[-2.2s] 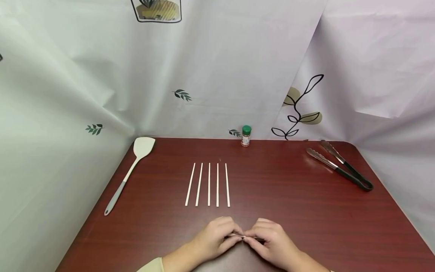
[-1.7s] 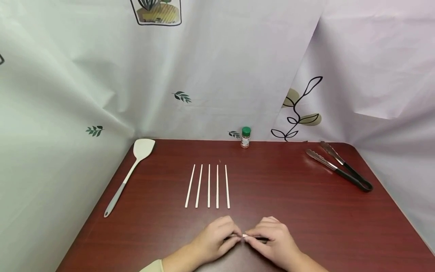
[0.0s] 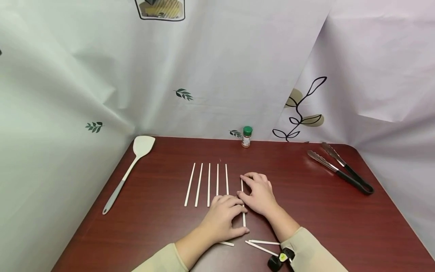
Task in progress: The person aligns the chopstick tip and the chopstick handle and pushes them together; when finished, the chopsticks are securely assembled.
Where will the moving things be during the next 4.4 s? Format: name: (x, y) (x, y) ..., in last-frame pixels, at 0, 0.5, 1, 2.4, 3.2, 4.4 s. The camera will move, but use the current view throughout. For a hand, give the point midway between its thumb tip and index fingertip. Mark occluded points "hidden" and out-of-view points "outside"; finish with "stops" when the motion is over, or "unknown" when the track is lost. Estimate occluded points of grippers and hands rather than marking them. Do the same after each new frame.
white chopstick handle: (244, 215) (241, 210) (237, 201) stops
white chopstick tip: (242, 187) (239, 185) (236, 180) (233, 178) stops
left hand: (245, 225) (243, 220) (239, 219) (234, 211) (235, 216) (226, 243)
right hand: (237, 186) (235, 187) (233, 189) (232, 189) (236, 205) (246, 248)

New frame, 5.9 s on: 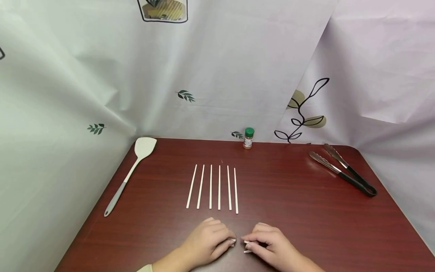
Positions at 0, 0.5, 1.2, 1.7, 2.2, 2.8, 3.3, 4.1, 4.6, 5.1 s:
white chopstick handle: (231, 240) (236, 239) (235, 241) (235, 242) (236, 242) (237, 243) (239, 244) (236, 243) hidden hidden
left hand: (233, 245) (239, 244) (238, 246) (237, 248) stops

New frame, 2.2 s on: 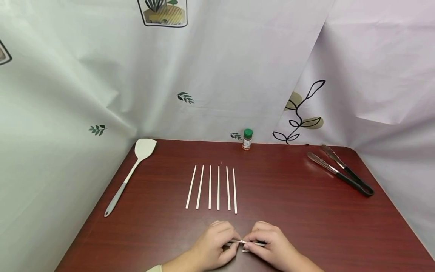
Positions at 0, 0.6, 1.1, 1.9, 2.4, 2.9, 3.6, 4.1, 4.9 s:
white chopstick handle: (235, 241) (235, 242) (238, 243) (235, 242) hidden hidden (244, 225) (247, 221) (246, 213)
white chopstick tip: (256, 243) (256, 245) (256, 245) (255, 244) (254, 240) (255, 241) (263, 211) (264, 197) (251, 186)
left hand: (236, 246) (237, 249) (238, 250) (239, 248) (238, 246) (239, 248) (239, 238) (245, 234) (245, 221)
right hand: (241, 249) (242, 250) (242, 250) (244, 248) (242, 246) (241, 246) (261, 208) (262, 191) (247, 182)

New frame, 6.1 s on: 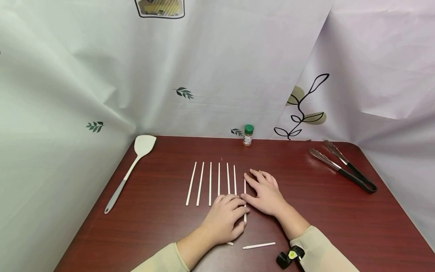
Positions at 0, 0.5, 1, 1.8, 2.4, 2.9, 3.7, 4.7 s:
white chopstick handle: (245, 211) (244, 206) (243, 201) stops
white chopstick handle: (230, 243) (230, 243) (230, 243) (230, 243) (230, 243) (230, 243) (217, 239) (223, 236)
white chopstick tip: (259, 246) (259, 246) (259, 246) (259, 246) (259, 246) (259, 246) (259, 246) (248, 232)
left hand: (245, 219) (244, 216) (243, 216) (241, 214) (241, 215) (239, 218) (219, 241) (224, 240)
right hand: (241, 186) (241, 186) (240, 186) (239, 188) (241, 186) (241, 193) (244, 219) (246, 239)

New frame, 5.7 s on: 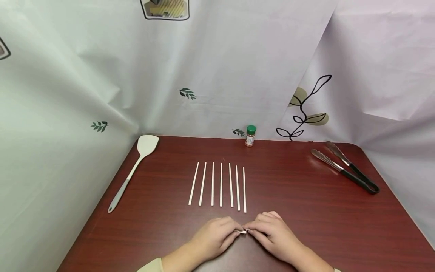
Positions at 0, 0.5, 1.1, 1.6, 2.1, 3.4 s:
white chopstick handle: (237, 231) (238, 230) (238, 229) (239, 227) (241, 221) (256, 218)
white chopstick tip: (252, 230) (251, 230) (249, 228) (249, 227) (259, 216) (261, 190)
left hand: (239, 236) (238, 235) (238, 234) (240, 233) (237, 227) (257, 232)
right hand: (243, 233) (243, 234) (243, 232) (242, 231) (254, 218) (257, 185)

